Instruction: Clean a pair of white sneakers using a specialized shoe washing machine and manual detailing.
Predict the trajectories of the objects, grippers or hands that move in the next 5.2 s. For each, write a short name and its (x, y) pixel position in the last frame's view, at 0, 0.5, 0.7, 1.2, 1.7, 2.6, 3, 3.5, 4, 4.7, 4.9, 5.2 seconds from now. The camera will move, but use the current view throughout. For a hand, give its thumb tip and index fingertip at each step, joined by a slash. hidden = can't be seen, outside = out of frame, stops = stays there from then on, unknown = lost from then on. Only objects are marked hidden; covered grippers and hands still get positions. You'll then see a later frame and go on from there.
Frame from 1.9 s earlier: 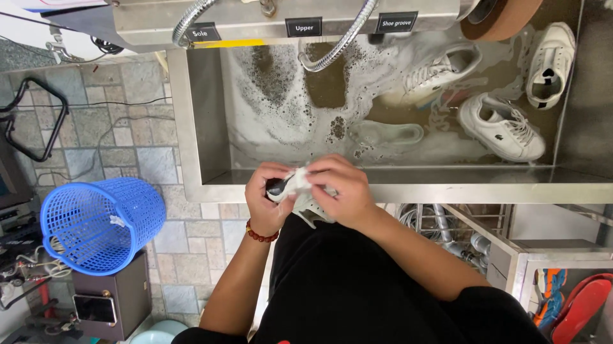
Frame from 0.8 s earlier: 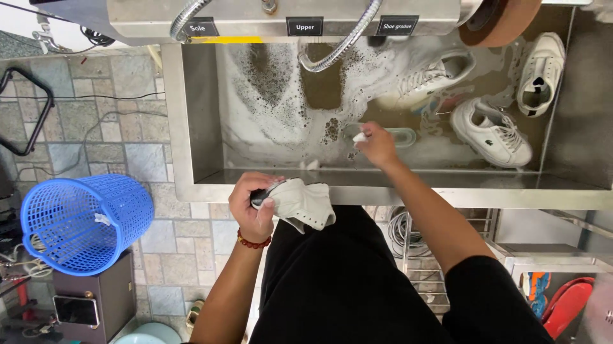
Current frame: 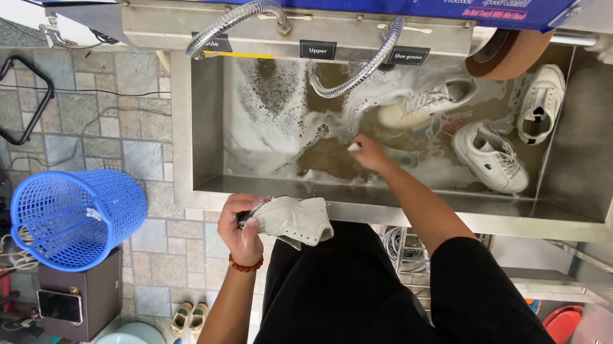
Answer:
white laceless sneaker with black heel tab: (292, 219) (302, 215) (307, 210) (311, 212) (313, 209) (311, 214) (316, 212) (321, 213) (311, 211) (295, 210) stops
small white cleaning sponge: (353, 147) (346, 155) (323, 179) (305, 188) (309, 184) (302, 193) (312, 190) (313, 189) (315, 161) (317, 140) (324, 138) (334, 134)
left hand: (253, 217)/(254, 207) (269, 194)/(277, 196) (273, 187)/(283, 187) (281, 185)/(289, 187) (283, 185)/(292, 182) (285, 182)/(294, 184) (284, 183)/(295, 183) (287, 182)/(298, 182) (273, 193)/(287, 183) (259, 210)/(263, 193) (254, 214)/(257, 195) (262, 212)/(263, 188)
right hand: (349, 153)/(351, 143) (350, 154)/(337, 147) (326, 184)/(319, 158) (312, 198)/(310, 190) (314, 190)/(311, 185) (311, 199)/(308, 190) (319, 191)/(315, 184) (319, 193)/(317, 183) (355, 151)/(355, 144) (330, 159)/(320, 135) (321, 151)/(316, 148) (340, 141)/(339, 123)

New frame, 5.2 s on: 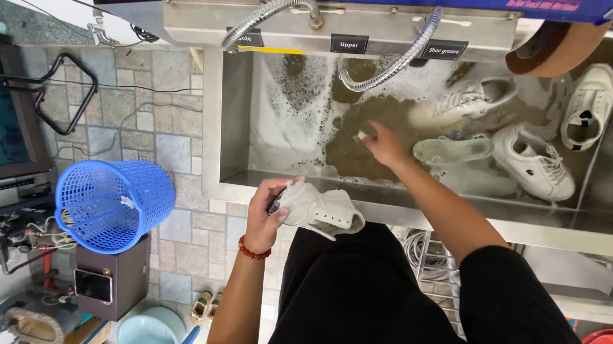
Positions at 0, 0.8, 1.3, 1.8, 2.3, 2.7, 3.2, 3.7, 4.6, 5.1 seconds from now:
white laceless sneaker with black heel tab: (318, 208) (312, 202) (310, 203) (323, 207) (326, 203) (335, 197) (325, 204) (325, 186) (311, 195) (310, 193)
small white cleaning sponge: (362, 136) (322, 191) (319, 191) (329, 192) (333, 181) (325, 219) (326, 198) (314, 204) (320, 208) (321, 217)
left hand: (289, 207)/(291, 184) (296, 198)/(294, 184) (294, 202)/(298, 185) (305, 197)/(320, 178) (305, 191)/(319, 175) (303, 179)/(318, 167) (310, 185)/(320, 165) (300, 175)/(308, 159) (287, 184)/(282, 168) (278, 182)/(274, 169)
right hand: (368, 143)/(368, 124) (326, 202)/(325, 188) (323, 202)/(325, 187) (337, 200)/(337, 186) (337, 193)/(340, 180) (335, 221)/(332, 213) (331, 207)/(332, 195) (321, 216)/(318, 205) (321, 217)/(323, 207) (322, 222)/(320, 213)

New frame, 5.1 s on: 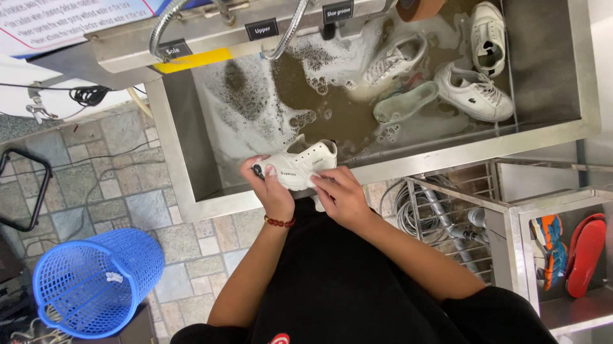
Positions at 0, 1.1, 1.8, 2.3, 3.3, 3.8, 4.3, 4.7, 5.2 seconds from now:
white laceless sneaker with black heel tab: (298, 167) (296, 175) (292, 175) (289, 173) (293, 180) (287, 178) (283, 177) (287, 176) (305, 181)
small white cleaning sponge: (313, 180) (303, 180) (315, 170) (305, 176) (318, 175) (315, 165) (309, 167) (327, 150) (324, 135)
left hand: (268, 165)/(261, 157) (269, 181)/(258, 173) (264, 189)/(253, 177) (256, 184)/(250, 175) (264, 195)/(255, 182) (253, 193)/(246, 183) (244, 192)/(239, 182) (238, 195)/(237, 184) (305, 195)/(300, 181)
right hand: (316, 185)/(311, 176) (310, 186)/(305, 175) (324, 178)/(315, 169) (315, 181)/(307, 175) (324, 181)/(315, 175) (322, 171)/(314, 163) (317, 172)/(309, 165) (329, 147)/(326, 140) (330, 132)/(328, 129)

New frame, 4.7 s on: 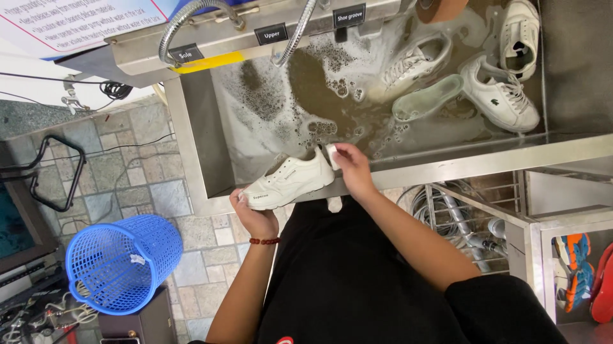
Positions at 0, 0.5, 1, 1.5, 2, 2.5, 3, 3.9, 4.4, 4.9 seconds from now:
white laceless sneaker with black heel tab: (290, 181) (308, 187) (309, 184) (311, 177) (313, 187) (310, 186) (308, 187) (310, 183) (313, 190) (316, 195)
small white cleaning sponge: (332, 156) (330, 141) (323, 145) (312, 156) (309, 150) (300, 180) (301, 183) (299, 199) (313, 173) (316, 187)
left hand: (241, 197)/(241, 186) (306, 202)/(301, 188) (303, 175)/(306, 173) (302, 179)/(312, 160) (314, 198)/(320, 166) (292, 186)/(314, 164) (272, 164)/(314, 158) (266, 169)/(318, 158) (317, 198)/(317, 165) (314, 199)/(322, 170)
right hand: (335, 153)/(332, 146) (336, 139)/(335, 135) (330, 150)/(329, 137) (317, 166)/(312, 156) (314, 164)/(308, 157) (313, 187)/(302, 179) (318, 188)/(301, 182) (317, 198)/(301, 194) (326, 178)/(315, 171) (329, 189)/(319, 184)

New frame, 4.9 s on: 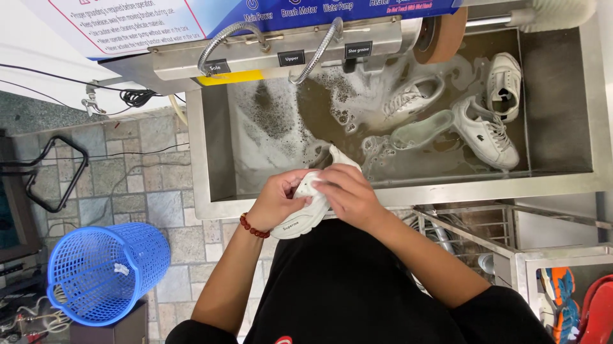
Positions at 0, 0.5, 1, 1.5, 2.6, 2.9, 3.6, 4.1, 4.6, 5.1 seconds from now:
white laceless sneaker with black heel tab: (312, 196) (321, 190) (310, 189) (294, 184) (246, 138) (270, 142) (279, 143) (287, 146) (293, 146) (283, 145)
small white cleaning sponge: (314, 184) (341, 152) (317, 181) (298, 153) (247, 176) (275, 145) (290, 155) (300, 160) (282, 164) (292, 157)
left hand: (310, 200)/(319, 174) (315, 200)/(319, 175) (312, 194)/(325, 164) (298, 188)/(308, 146) (221, 179)/(253, 131) (253, 187)/(272, 143) (270, 202)/(278, 142) (262, 203)/(277, 146) (270, 212)/(291, 153) (247, 208)/(281, 147)
right hand: (325, 188)/(318, 181) (346, 159)/(344, 151) (325, 185)/(325, 174) (302, 166)/(298, 157) (255, 186)/(249, 178) (278, 155)/(275, 145) (290, 162)/(286, 154) (308, 169)/(306, 161) (294, 170)/(288, 160) (296, 168)/(290, 158)

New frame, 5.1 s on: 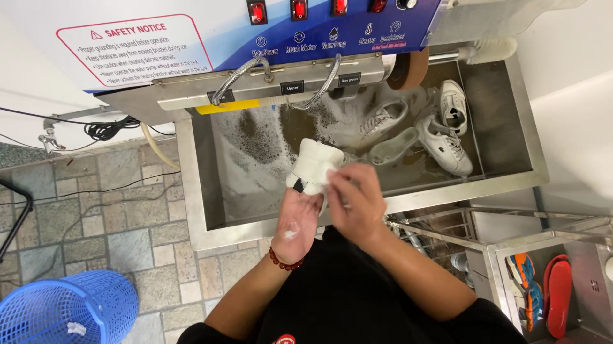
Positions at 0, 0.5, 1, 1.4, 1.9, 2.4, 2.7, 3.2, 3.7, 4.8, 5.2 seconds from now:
white laceless sneaker with black heel tab: (315, 166) (309, 168) (307, 165) (307, 167) (312, 166) (309, 165) (315, 164) (316, 167) (312, 170) (297, 176) (281, 177)
small white cleaning sponge: (328, 176) (329, 180) (310, 184) (317, 193) (313, 192) (322, 193) (321, 187) (312, 190) (325, 185) (312, 195) (313, 195)
left hand: (294, 225)/(307, 169) (277, 217)/(299, 163) (278, 221)/(306, 166) (273, 229)/(303, 166) (292, 234)/(307, 167) (286, 230)/(301, 163) (296, 230)/(312, 167) (291, 226)/(316, 175) (288, 205)/(309, 200) (295, 200)/(307, 216) (316, 201)/(314, 199)
right hand: (328, 186)/(329, 176) (335, 189)/(339, 177) (318, 195)/(315, 185) (323, 199)/(320, 191) (322, 200)/(323, 188) (328, 199)/(329, 188) (323, 194)/(326, 183) (318, 197)/(318, 187) (332, 191)/(332, 181) (319, 199)/(314, 189) (316, 202)/(309, 190)

